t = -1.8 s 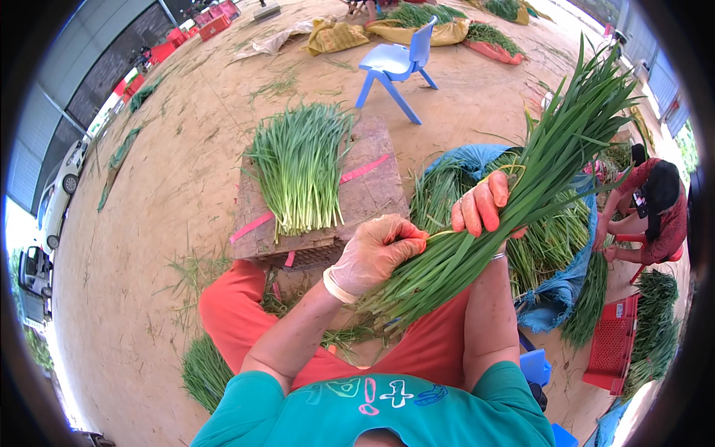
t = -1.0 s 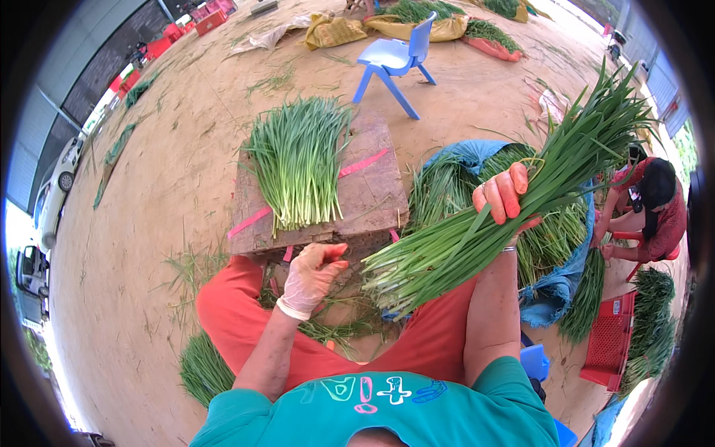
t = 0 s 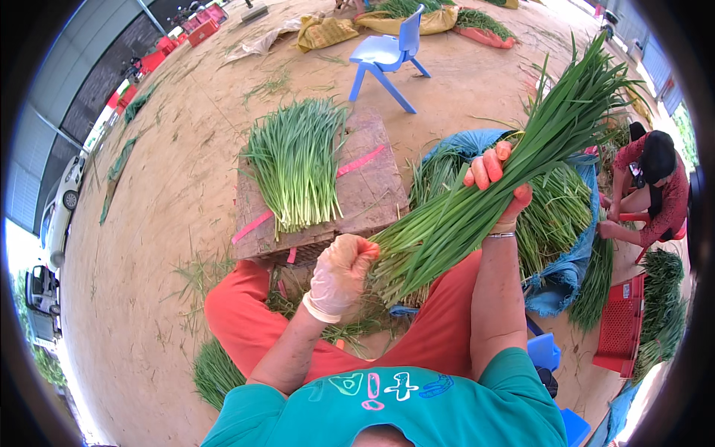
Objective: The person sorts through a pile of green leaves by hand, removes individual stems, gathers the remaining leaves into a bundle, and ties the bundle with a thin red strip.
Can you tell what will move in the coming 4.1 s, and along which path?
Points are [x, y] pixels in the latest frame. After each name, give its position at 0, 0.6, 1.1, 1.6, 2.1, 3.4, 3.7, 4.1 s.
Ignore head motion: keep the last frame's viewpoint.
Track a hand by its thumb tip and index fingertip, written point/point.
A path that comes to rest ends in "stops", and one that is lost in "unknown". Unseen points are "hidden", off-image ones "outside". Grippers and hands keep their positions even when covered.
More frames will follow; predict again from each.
bunch of long green leaves: [503, 184] [500, 179] [493, 167] [512, 181] [509, 176] [488, 165] [487, 167] [499, 170]
left hand: [371, 254]/[367, 252] [398, 242]/[393, 251] [357, 250]/[356, 257] [377, 250]/[373, 245] [376, 242]/[376, 249] [388, 235]/[385, 234] [392, 248]/[381, 233] [331, 247]/[334, 251]
right hand: [523, 189]/[502, 152] [516, 189]/[497, 152] [495, 182]/[478, 146] [536, 185]/[522, 151] [532, 178]/[519, 145] [499, 173]/[475, 143] [498, 172]/[475, 141] [522, 160]/[508, 134]

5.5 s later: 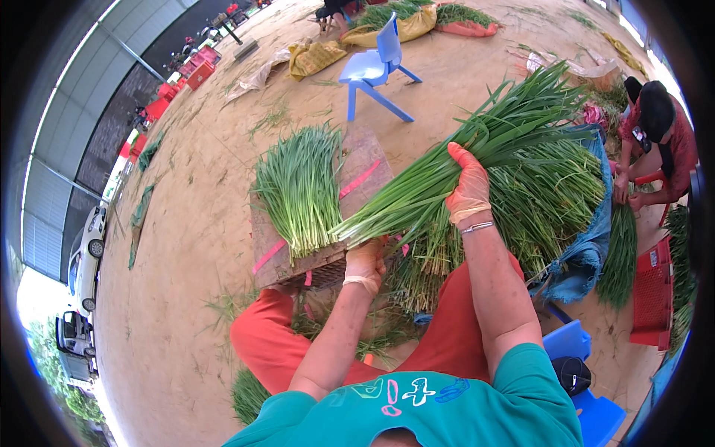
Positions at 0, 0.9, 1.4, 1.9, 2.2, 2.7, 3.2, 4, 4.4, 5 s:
bunch of long green leaves: [458, 162] [457, 166] [452, 167] [450, 159] [457, 156] [451, 164] [459, 155] [380, 230] [378, 234] [370, 224]
left hand: [384, 234]/[380, 234] [367, 230]/[360, 229] [378, 227]/[372, 228] [375, 279]/[374, 284] [356, 304]/[351, 295] [377, 247]/[373, 233] [357, 305]/[351, 301] [389, 244]/[400, 235] [375, 238]/[392, 232] [379, 257]/[385, 249]
right hand: [452, 144]/[458, 136] [450, 146]/[456, 141] [445, 147]/[453, 141] [439, 149]/[447, 140] [449, 145]/[458, 137] [441, 150]/[449, 143] [448, 144]/[453, 136] [386, 188]/[383, 186] [396, 278]/[419, 249] [387, 299]/[378, 294]

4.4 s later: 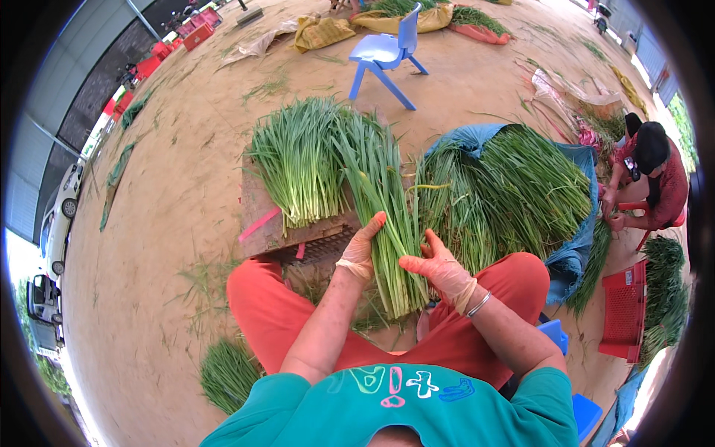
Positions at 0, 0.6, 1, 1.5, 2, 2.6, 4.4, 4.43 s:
bunch of long green leaves: [382, 212] [375, 201] [378, 200] [375, 193] [378, 199] [374, 192] stops
left hand: [380, 216]/[395, 212] [378, 236]/[383, 229] [364, 236]/[354, 228] [378, 254]/[372, 257] [369, 262]/[371, 261] [370, 233]/[367, 237] [396, 262]/[390, 265] [394, 261]/[390, 264]
right hand: [400, 258]/[419, 232] [387, 280]/[376, 273] [392, 275]/[385, 263] [384, 279]/[388, 263] [382, 271]/[376, 266] [376, 282]/[384, 263] [379, 268]/[388, 257] [380, 269]/[387, 258]

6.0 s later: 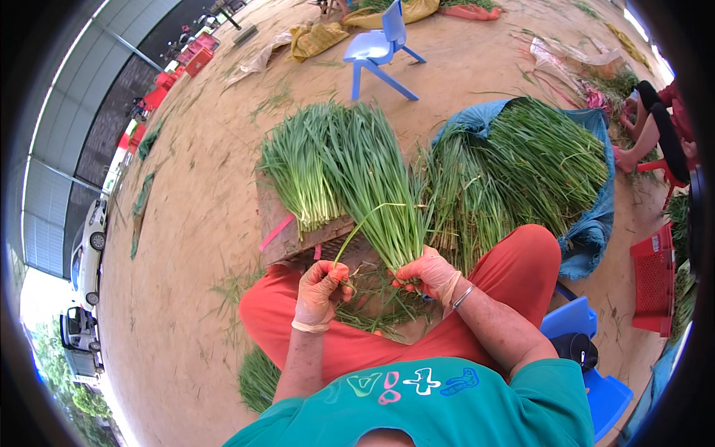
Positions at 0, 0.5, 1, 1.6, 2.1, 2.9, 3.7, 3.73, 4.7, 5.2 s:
left hand: [341, 274]/[342, 275] [386, 261]/[384, 266] [347, 296]/[338, 293] [396, 246]/[395, 257] [383, 215]/[381, 208] [366, 235]/[357, 234] [394, 240]/[383, 242] [393, 240]/[384, 242] [353, 280]/[351, 272] [381, 233]/[375, 232]

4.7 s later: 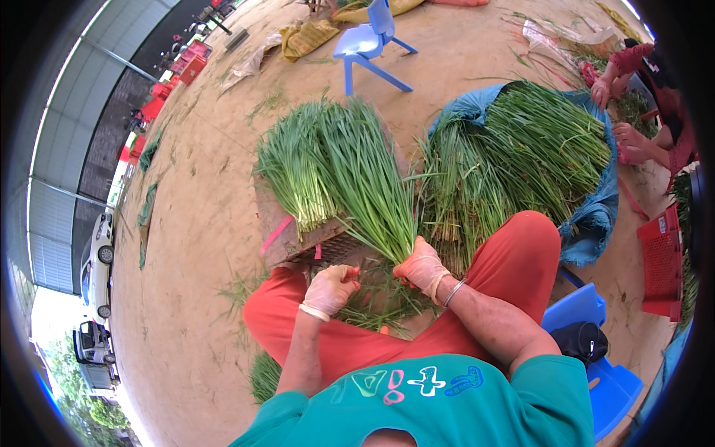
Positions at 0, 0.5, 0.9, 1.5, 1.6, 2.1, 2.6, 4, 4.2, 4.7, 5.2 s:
bunch of long green leaves: [373, 181] [374, 175] [373, 179] [376, 180] [373, 180] [384, 180] [377, 180] [375, 178] [376, 179] [381, 182] [355, 187]
single green leaf: hidden hidden hidden [333, 250] [315, 271] [333, 246] hidden hidden hidden hidden hidden
left hand: [357, 275]/[355, 266] [384, 227]/[378, 226] [364, 254]/[360, 251] [374, 256]/[375, 258] [372, 266]/[372, 268] [379, 267]/[372, 257] [402, 246]/[402, 249] [400, 253]/[405, 253] [396, 256]/[401, 256] [419, 301]/[420, 298] [403, 239]/[405, 232]
right hand: [396, 271]/[409, 251] [398, 269]/[406, 249] [396, 267]/[406, 250] [393, 267]/[402, 248] [392, 267]/[396, 248] [401, 259]/[412, 242] [392, 264]/[404, 246] [393, 271]/[397, 243] [395, 271]/[392, 246] [391, 253]/[397, 247] [407, 275]/[415, 241]

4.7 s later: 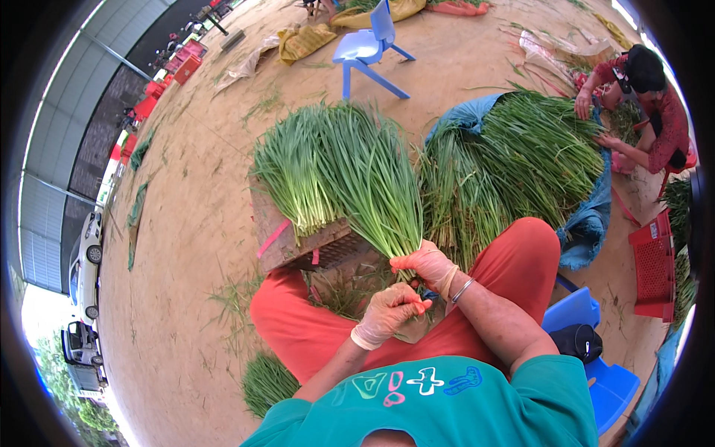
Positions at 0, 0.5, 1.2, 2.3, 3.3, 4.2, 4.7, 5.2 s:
bunch of long green leaves: [380, 188] [352, 193] [367, 195] [359, 191] [365, 185] [375, 196] [379, 192] [382, 192]
left hand: [419, 307]/[420, 304] [401, 245]/[403, 239] [381, 257]/[377, 272] [394, 236]/[380, 247] [366, 265]/[362, 266] [384, 251]/[388, 253] stops
right hand: [390, 259]/[396, 253] [404, 281]/[412, 247] [391, 277]/[395, 254] [394, 280]/[403, 259] [388, 268]/[388, 262] [400, 269]/[391, 256] [407, 263]/[387, 260] [405, 260]/[391, 258]

